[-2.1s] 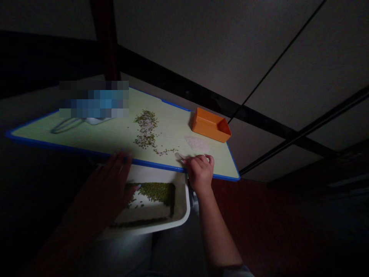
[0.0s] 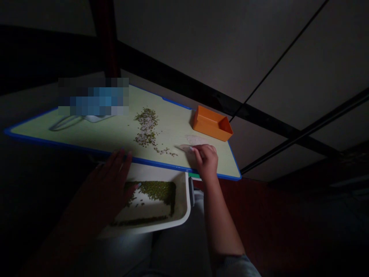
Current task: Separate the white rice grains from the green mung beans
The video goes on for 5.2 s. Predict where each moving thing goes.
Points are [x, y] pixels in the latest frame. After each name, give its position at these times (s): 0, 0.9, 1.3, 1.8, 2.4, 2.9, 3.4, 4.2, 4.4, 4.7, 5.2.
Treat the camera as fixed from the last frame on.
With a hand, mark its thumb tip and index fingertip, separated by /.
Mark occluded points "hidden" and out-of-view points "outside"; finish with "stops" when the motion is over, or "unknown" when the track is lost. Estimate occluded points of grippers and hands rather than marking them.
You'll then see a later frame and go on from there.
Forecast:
translucent pink plastic protractor: [183, 148] [185, 152] [186, 152] [188, 151] [185, 152] [185, 155] [182, 159] [184, 155] [183, 155] stops

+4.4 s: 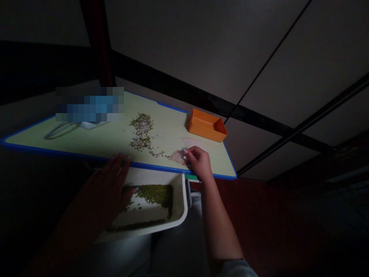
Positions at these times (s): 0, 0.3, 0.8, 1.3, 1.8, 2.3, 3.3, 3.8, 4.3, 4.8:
translucent pink plastic protractor: [179, 157] [178, 157] [176, 156] [177, 156] [178, 156] [176, 157] [175, 155] [177, 154] [179, 153] [184, 147]
right hand: [185, 151]/[185, 155] [184, 151]/[185, 155] [182, 150]/[183, 154] [184, 150]/[184, 154] [184, 149]/[184, 154] [182, 151]/[183, 154] [182, 149]/[183, 153] [185, 148]/[185, 152] [185, 148]/[186, 151] [193, 144]/[192, 147]

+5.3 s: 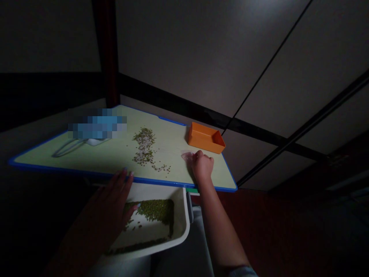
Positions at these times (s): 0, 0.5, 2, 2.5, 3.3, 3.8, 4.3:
translucent pink plastic protractor: [187, 157] [176, 161] [175, 170] [174, 170] [170, 171] [170, 175] [172, 169]
right hand: [193, 154]/[195, 158] [183, 157]/[183, 159] [181, 163]/[181, 166] [181, 164]/[181, 168] [177, 165]/[177, 167] [175, 168]/[177, 171] [180, 163]/[181, 167]

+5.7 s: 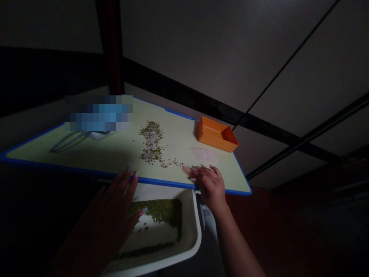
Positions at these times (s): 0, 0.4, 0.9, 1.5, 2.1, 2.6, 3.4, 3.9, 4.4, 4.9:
translucent pink plastic protractor: [187, 171] [195, 170] [187, 169] [190, 176] [188, 175] [185, 182] [178, 180] [186, 173] [185, 168] [192, 162]
right hand: [195, 178]/[192, 176] [206, 175]/[203, 175] [194, 171]/[193, 172] [199, 181]/[196, 183] [196, 180]/[194, 181] [194, 187]/[192, 188] [185, 188]/[183, 190] [191, 179]/[189, 180] [190, 175]/[189, 176] [200, 166]/[198, 166]

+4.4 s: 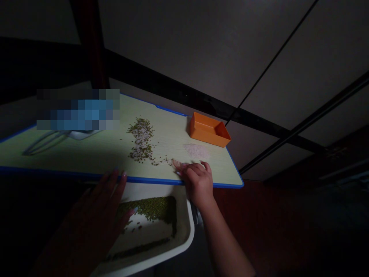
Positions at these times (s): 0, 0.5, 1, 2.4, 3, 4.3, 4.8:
translucent pink plastic protractor: [177, 165] [184, 159] [176, 162] [156, 116] [139, 118] [146, 137] [148, 141]
pile of mixed rice and mung beans: [141, 140] [141, 140] [141, 140] [141, 140] [141, 140] [144, 148] [145, 150]
right hand: [182, 172]/[181, 173] [192, 162]/[190, 163] [181, 165]/[180, 167] [161, 116]/[160, 115] [140, 114]/[144, 115] [149, 134]/[152, 136] [149, 138]/[152, 140]

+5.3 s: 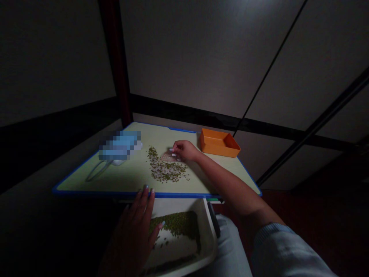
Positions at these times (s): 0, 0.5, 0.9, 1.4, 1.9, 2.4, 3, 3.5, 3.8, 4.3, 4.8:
translucent pink plastic protractor: [168, 157] [180, 146] [177, 152] [175, 159] [173, 155] [168, 143] [152, 145] [149, 151] [148, 157] [146, 158] [141, 151]
pile of mixed rice and mung beans: [167, 168] [167, 168] [167, 168] [167, 168] [166, 170] [166, 170] [166, 170] [167, 171] [165, 171] [162, 172] [157, 173]
right hand: [171, 150]/[174, 153] [185, 143]/[186, 144] [182, 147]/[183, 149] [179, 154]/[181, 156] [179, 150]/[181, 152] [172, 140]/[173, 141] [155, 140]/[158, 142] [149, 146]/[152, 148] [149, 153]/[152, 153] [150, 151]/[153, 154] [145, 148]/[149, 150]

